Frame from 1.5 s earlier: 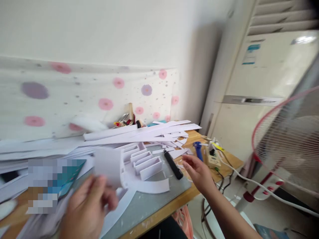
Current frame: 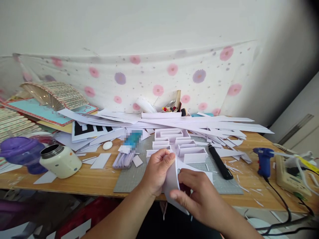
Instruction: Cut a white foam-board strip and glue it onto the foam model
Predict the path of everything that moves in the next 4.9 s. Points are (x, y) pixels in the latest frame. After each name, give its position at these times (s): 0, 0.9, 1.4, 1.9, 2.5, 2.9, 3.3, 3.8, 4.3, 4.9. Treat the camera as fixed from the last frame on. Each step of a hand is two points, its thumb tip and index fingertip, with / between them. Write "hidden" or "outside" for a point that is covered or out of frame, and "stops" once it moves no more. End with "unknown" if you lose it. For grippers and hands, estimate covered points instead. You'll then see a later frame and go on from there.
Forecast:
curved white foam-board strip: (172, 183) (191, 164) (159, 135) (158, 125) (154, 138) stops
blue hot glue gun: (264, 158) (264, 158) (263, 150) (232, 133) (185, 132) (185, 131) (185, 132) (185, 132) (184, 133) (184, 135)
left hand: (175, 152)/(169, 163) (190, 164)/(187, 169) (160, 139)/(157, 141) (154, 122)/(156, 127) (154, 128)/(154, 137) stops
right hand: (170, 189)/(180, 197) (216, 183)/(207, 172) (256, 154)/(267, 155) (224, 141)/(225, 140) (175, 135)/(175, 136) (175, 132)/(175, 136) (175, 132)/(177, 137) (176, 133)/(178, 139) (175, 135)/(179, 141) (174, 136)/(177, 142)

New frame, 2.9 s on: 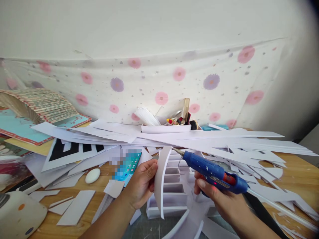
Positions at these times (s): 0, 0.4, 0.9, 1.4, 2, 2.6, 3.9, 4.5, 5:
curved white foam-board strip: (160, 180) (160, 179) (161, 180) (161, 178) (161, 178) (160, 177) (157, 171) (154, 167) (151, 163)
blue hot glue gun: (214, 173) (215, 173) (214, 172) (212, 174) (212, 178) (211, 182) (208, 187) (206, 191) (205, 194)
left hand: (160, 163)/(159, 174) (161, 164)/(159, 176) (160, 164)/(159, 175) (159, 164)/(158, 172) (157, 162)/(157, 173) (156, 161)/(157, 172) (153, 158)/(154, 167) (149, 155)/(151, 166) (147, 154)/(148, 165)
right hand: (198, 177)/(196, 178) (199, 176)/(199, 180) (200, 176)/(201, 183) (198, 179)/(204, 189) (197, 182)/(200, 189) (196, 187)/(204, 199) (194, 193)/(202, 206) (189, 202)/(199, 207) (191, 199)/(199, 208)

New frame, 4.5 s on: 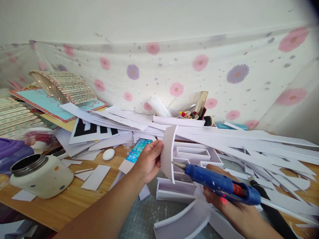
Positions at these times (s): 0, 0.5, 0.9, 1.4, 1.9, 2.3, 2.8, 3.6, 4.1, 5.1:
curved white foam-board strip: (168, 153) (165, 149) (165, 149) (165, 147) (162, 145) (161, 144) (161, 145) (165, 151) (167, 153) (169, 158)
left hand: (165, 142)/(164, 153) (162, 140)/(161, 151) (162, 140)/(161, 151) (161, 139)/(159, 150) (159, 138)/(158, 149) (159, 138)/(157, 148) (159, 139)/(157, 148) (165, 144)/(163, 152) (166, 144)/(165, 152) (169, 147)/(166, 157)
right hand: (202, 191)/(210, 198) (204, 188)/(211, 198) (203, 189)/(205, 196) (204, 188)/(211, 199) (205, 190)/(210, 201) (206, 192)/(214, 203) (207, 191)/(214, 202) (206, 192)/(215, 201) (208, 191)/(214, 202) (211, 188)/(217, 199)

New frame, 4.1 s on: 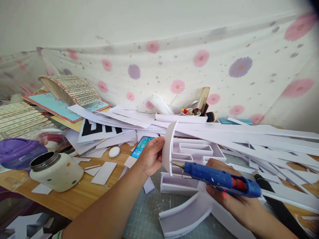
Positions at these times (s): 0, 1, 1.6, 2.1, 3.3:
curved white foam-board strip: (168, 148) (171, 152) (171, 155) (172, 158) (173, 161)
blue hot glue gun: (221, 180) (224, 176) (226, 175) (230, 173) (234, 170)
left hand: (167, 139)/(167, 147) (170, 142)/(168, 152) (170, 143)/(169, 153) (172, 144)/(171, 151) (173, 146)/(170, 156)
right hand: (208, 181)/(215, 192) (212, 179)/(218, 189) (213, 175)/(219, 188) (213, 173)/(219, 185) (215, 170)/(222, 181)

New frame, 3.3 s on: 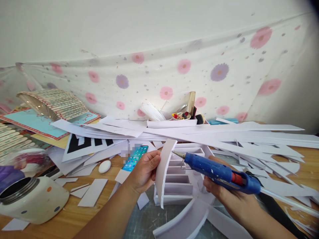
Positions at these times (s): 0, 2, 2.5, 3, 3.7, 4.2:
curved white foam-board strip: (163, 171) (167, 174) (163, 165) (160, 157) (284, 226) (259, 233)
blue hot glue gun: (221, 174) (228, 163) outside outside outside outside
right hand: (204, 175)/(212, 186) (210, 166)/(215, 171) outside outside outside outside

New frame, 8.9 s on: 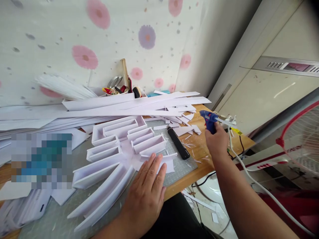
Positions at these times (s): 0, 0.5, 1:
blue hot glue gun: (210, 119) (182, 137) (157, 144)
left hand: (157, 182)/(167, 165) (159, 184)/(166, 168) (156, 191)/(163, 180)
right hand: (205, 129)/(206, 124) (177, 145)/(177, 144) (164, 150)/(167, 150)

